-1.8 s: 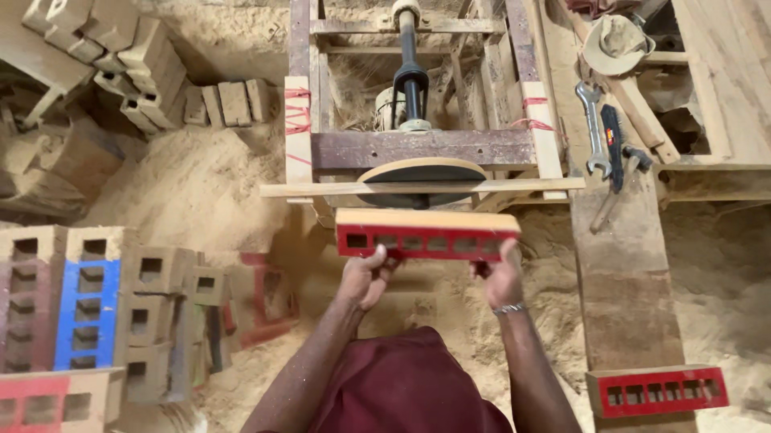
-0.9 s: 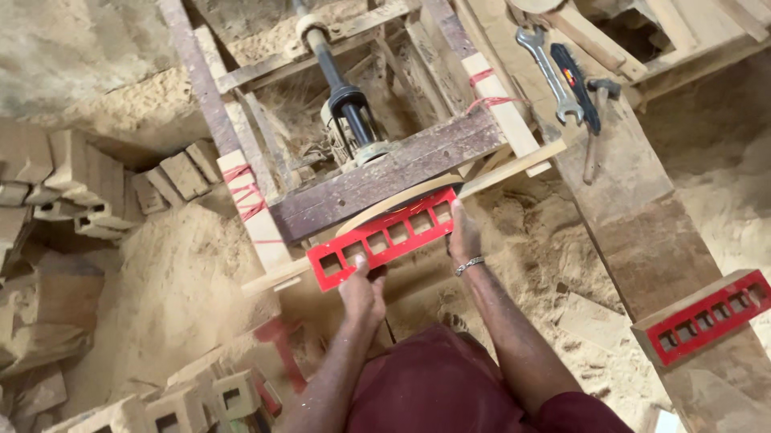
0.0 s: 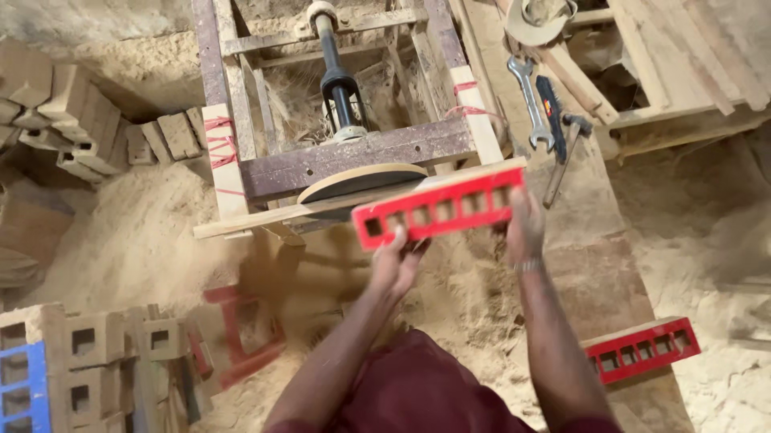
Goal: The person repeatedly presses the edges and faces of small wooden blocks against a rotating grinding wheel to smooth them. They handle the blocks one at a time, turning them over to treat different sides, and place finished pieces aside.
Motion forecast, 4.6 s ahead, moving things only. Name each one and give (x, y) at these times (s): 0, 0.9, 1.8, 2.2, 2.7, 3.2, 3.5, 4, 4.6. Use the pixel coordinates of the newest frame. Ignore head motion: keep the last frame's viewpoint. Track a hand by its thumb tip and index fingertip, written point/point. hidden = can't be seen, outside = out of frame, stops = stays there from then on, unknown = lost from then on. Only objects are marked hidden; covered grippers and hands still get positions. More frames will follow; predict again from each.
red-faced wooden block with square holes: (440, 207) (370, 283) (407, 263) (453, 249) (407, 284) (342, 247) (320, 210) (340, 204) (434, 178)
left hand: (400, 230)/(406, 224) (342, 252)/(362, 253) (385, 231)/(391, 240) (433, 224)/(417, 222) (362, 291)/(373, 285) (291, 266)/(310, 259) (287, 219)/(296, 212) (311, 210)/(319, 216) (411, 176)/(417, 191)
right hand: (518, 187)/(505, 194) (375, 241)/(365, 244) (410, 217)/(401, 235) (451, 211)/(444, 229) (374, 293)/(363, 268) (417, 244)/(408, 237) (384, 198)/(375, 202) (404, 186)/(396, 194) (501, 159)/(489, 164)

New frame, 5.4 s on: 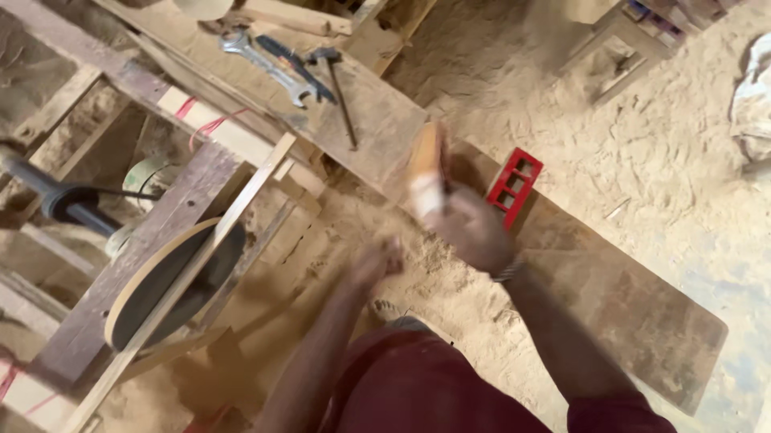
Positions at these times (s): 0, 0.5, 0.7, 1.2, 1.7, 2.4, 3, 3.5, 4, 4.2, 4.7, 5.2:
red-faced wooden block with square holes: (428, 172) (465, 172) (470, 188) stops
red-faced wooden block with square holes: outside outside outside outside outside (241, 412) (305, 304) (270, 366) (192, 330) (182, 329) (209, 312) (280, 217)
left hand: (395, 242)/(402, 247) (300, 359)/(304, 355) (270, 369)/(271, 371) outside outside outside (276, 409)/(282, 383) (209, 424)/(213, 411) (158, 381)/(171, 379) (154, 375)/(170, 370) (176, 362)/(196, 353) (249, 261)/(273, 259)
right hand: (438, 219)/(434, 209) (441, 228)/(453, 220) (438, 222)/(458, 208) (318, 322)/(311, 302) (322, 302)/(318, 286) (306, 363)/(271, 324) (363, 301)/(353, 287) (325, 336)/(309, 312) (234, 265)/(250, 292) (217, 270)/(229, 292) (245, 238)/(242, 245) (317, 146)/(318, 152)

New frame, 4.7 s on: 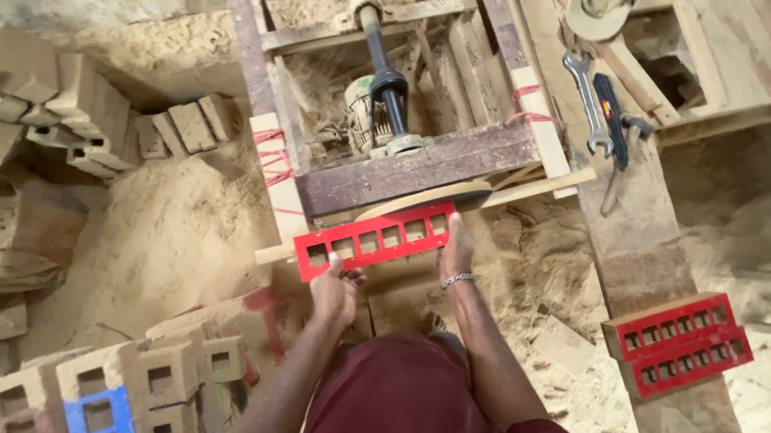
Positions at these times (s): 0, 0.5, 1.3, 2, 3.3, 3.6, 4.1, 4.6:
red-faced wooden block with square holes: (376, 239) (477, 216) (557, 302) (381, 244) (584, 288) (495, 340) (433, 299) (471, 268)
left hand: (332, 256)/(344, 260) (432, 229)/(443, 241) (480, 326)/(479, 308) (333, 254)/(338, 259) (484, 305)/(453, 286) (477, 312)/(471, 283) (404, 251)/(413, 258) (446, 229)/(446, 240)
right hand: (459, 216)/(444, 216) (553, 196)/(539, 197) (659, 294)/(600, 270) (455, 219)/(445, 238) (621, 269)/(621, 250) (507, 288)/(504, 262) (430, 243)/(419, 252) (473, 222)/(460, 232)

